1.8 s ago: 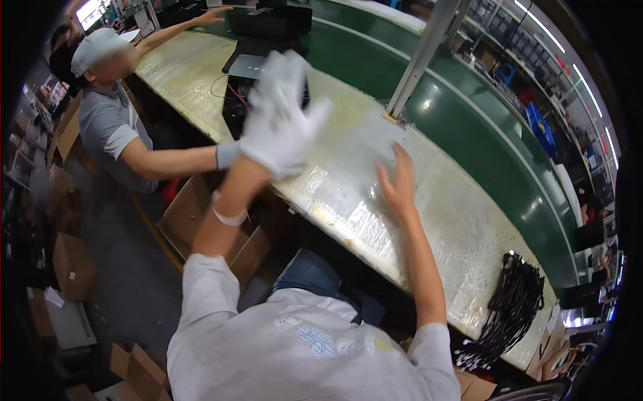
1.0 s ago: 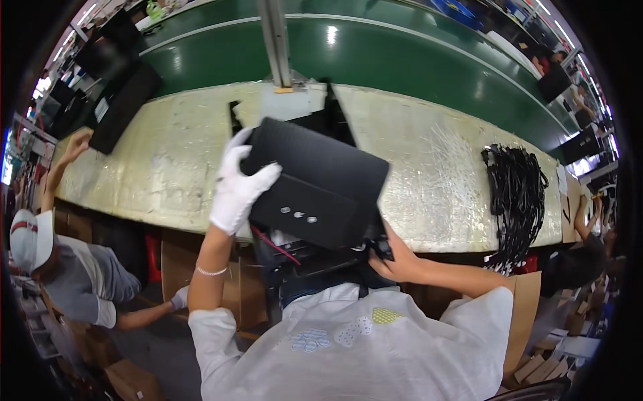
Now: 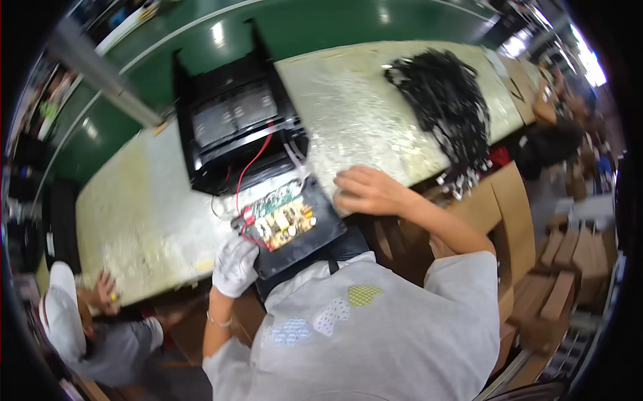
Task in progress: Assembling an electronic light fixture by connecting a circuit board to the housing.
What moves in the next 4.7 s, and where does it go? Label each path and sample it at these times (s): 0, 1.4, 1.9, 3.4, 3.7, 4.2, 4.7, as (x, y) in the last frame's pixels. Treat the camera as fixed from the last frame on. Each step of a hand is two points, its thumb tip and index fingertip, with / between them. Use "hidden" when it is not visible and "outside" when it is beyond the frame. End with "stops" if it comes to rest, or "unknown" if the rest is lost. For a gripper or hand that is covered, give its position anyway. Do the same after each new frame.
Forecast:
black power cord: hidden (280, 135) (266, 151) (277, 134) (285, 131) (284, 132) (284, 138)
white zip tie: hidden hidden hidden hidden (339, 131) (343, 99) (311, 166)
left hand: (255, 263)/(254, 251) (146, 67)/(178, 46) (135, 90)/(163, 75) (282, 191)/(283, 185) (293, 175)/(305, 166) (306, 179)/(315, 177) (302, 177)/(306, 171)
right hand: (353, 190)/(345, 184) (327, 170)/(305, 174) (311, 187)/(308, 181) (348, 129)/(340, 125) (349, 136)/(342, 131) (346, 103)/(345, 100) (315, 170)/(316, 169)

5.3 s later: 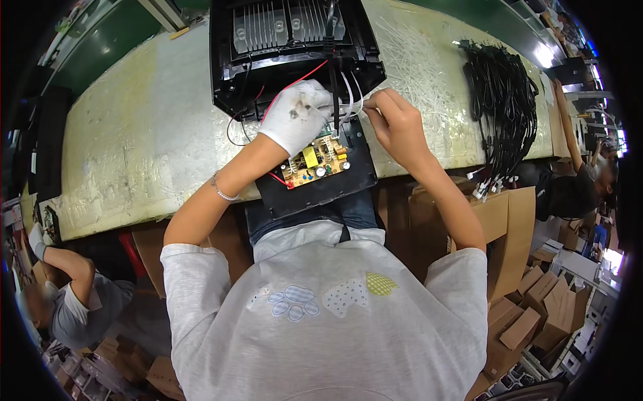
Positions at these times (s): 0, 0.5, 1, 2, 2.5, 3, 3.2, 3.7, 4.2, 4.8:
black ribbed cover with circuit board: (315, 166) (315, 166) (315, 166) (315, 166) (315, 166) (315, 166) (315, 166) (315, 166) (315, 166) (342, 170)
black power cord: (333, 68) (334, 59) (338, 59) (338, 60) (337, 60) (341, 59) (343, 59) (344, 57) (347, 46) hidden
white zip tie: (354, 106) (328, 109) (357, 110) (358, 110) (359, 111) (361, 110) (360, 111) (366, 105) (365, 103) hidden
left hand: (324, 109)/(330, 106) (322, 115)/(321, 111) (333, 121)/(352, 108) (332, 125)/(352, 105) (332, 127)/(346, 110) (339, 122)/(355, 108) (344, 121)/(361, 109) (348, 106)/(340, 93) (362, 114)/(335, 100) (320, 231)/(331, 223)
right hand: (371, 107)/(369, 103) (348, 123)/(342, 113) (363, 115)/(365, 106) (365, 116)/(366, 108) (364, 118)/(366, 110) (365, 117)/(367, 110) (363, 118)/(364, 115) (380, 107)/(381, 109) (375, 118)/(389, 113) (282, 130)/(270, 127)

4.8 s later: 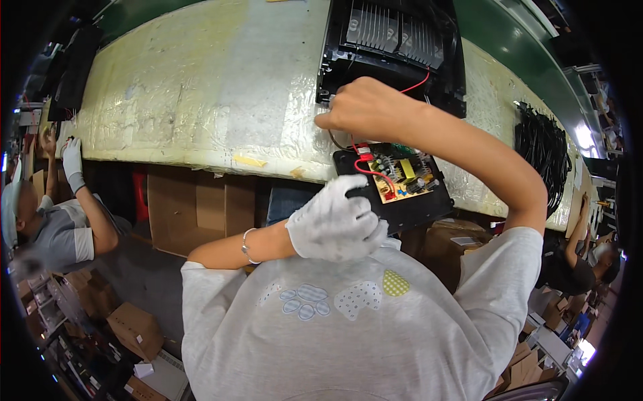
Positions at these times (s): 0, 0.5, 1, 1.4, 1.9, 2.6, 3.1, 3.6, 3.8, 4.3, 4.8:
black fixture housing: (393, 54) (393, 54) (393, 54) (393, 54) (393, 54) (393, 54) (393, 54) (393, 54) (390, 63) outside outside
black ribbed cover with circuit board: (396, 182) (400, 167) (405, 158) (402, 160) (400, 162) (400, 164) (394, 159) (399, 25) (403, 33) outside outside
left hand: (360, 232)/(375, 227) (379, 170)/(368, 133) (376, 148)/(376, 116) (376, 150)/(376, 120) (368, 146)/(367, 118) (363, 143)/(368, 120) (368, 154)/(369, 120) (366, 4)/outside (366, 77)/(367, 12) outside (401, 33)/outside
right hand: (353, 126)/(342, 120) (398, 117)/(402, 102) (408, 125)/(406, 112) (399, 107)/(391, 94) (398, 130)/(391, 115) (404, 125)/(392, 107) (407, 205)/(435, 173) outside (461, 44)/(469, 17) (433, 15)/(445, 20) (473, 66)/(481, 48)

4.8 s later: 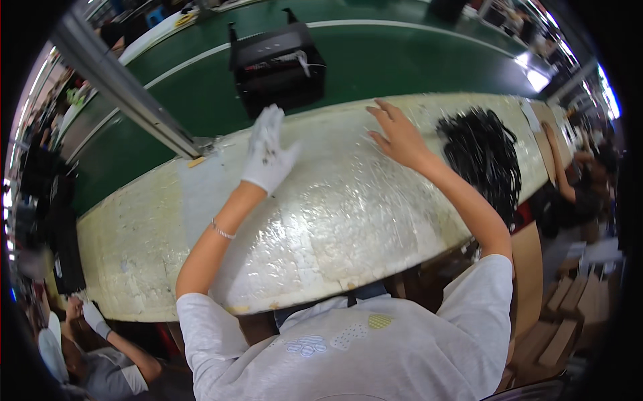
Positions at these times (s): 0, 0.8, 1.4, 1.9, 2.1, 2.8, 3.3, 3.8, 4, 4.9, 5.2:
left hand: (303, 145)/(281, 111) (378, 227)/(377, 185) (390, 222)/(387, 183) (393, 229)/(391, 196) (395, 227)/(391, 203) (392, 229)/(392, 207) (375, 212)/(375, 202) (360, 201)/(355, 190) (359, 198)/(352, 188) (272, 152)/(258, 138) (280, 149)/(263, 132)
right hand: (378, 129)/(377, 106) (496, 132)/(483, 134) (506, 147)/(495, 142) (496, 143)/(483, 141) (501, 144)/(492, 138) (430, 224)/(435, 224) (405, 233)/(396, 227) (390, 205)/(386, 199) (386, 187)/(387, 183) (295, 166)/(292, 152) (297, 167)/(296, 152)

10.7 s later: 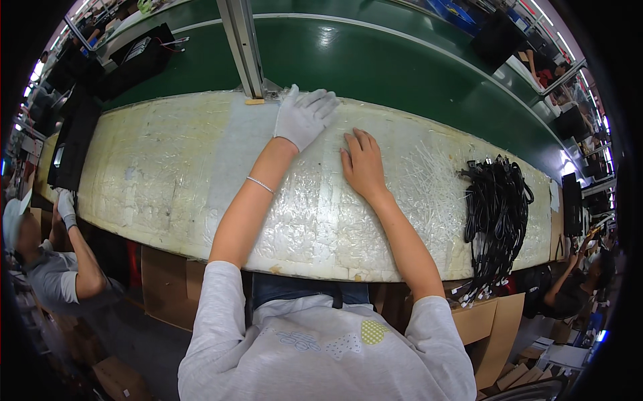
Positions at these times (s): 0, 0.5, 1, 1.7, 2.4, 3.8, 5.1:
black fixture housing: (72, 142) (72, 142) (72, 142) (72, 142) (72, 142) (310, 200) (340, 152)
black ribbed cover with circuit board: hidden hidden hidden (30, 233) (30, 233) (287, 221) (365, 281)
left hand: (298, 87)/(330, 87) (294, 96)/(309, 98) (296, 97)/(303, 102) (299, 91)/(320, 99) (303, 101)/(315, 108) (268, 183)/(253, 148) (302, 299)/(300, 274)
right hand: (345, 150)/(348, 135) (342, 150)/(345, 134) (342, 149)/(345, 134) (346, 149)/(348, 134) (340, 148)/(340, 132) (361, 269)/(356, 261) (533, 210)/(540, 207)

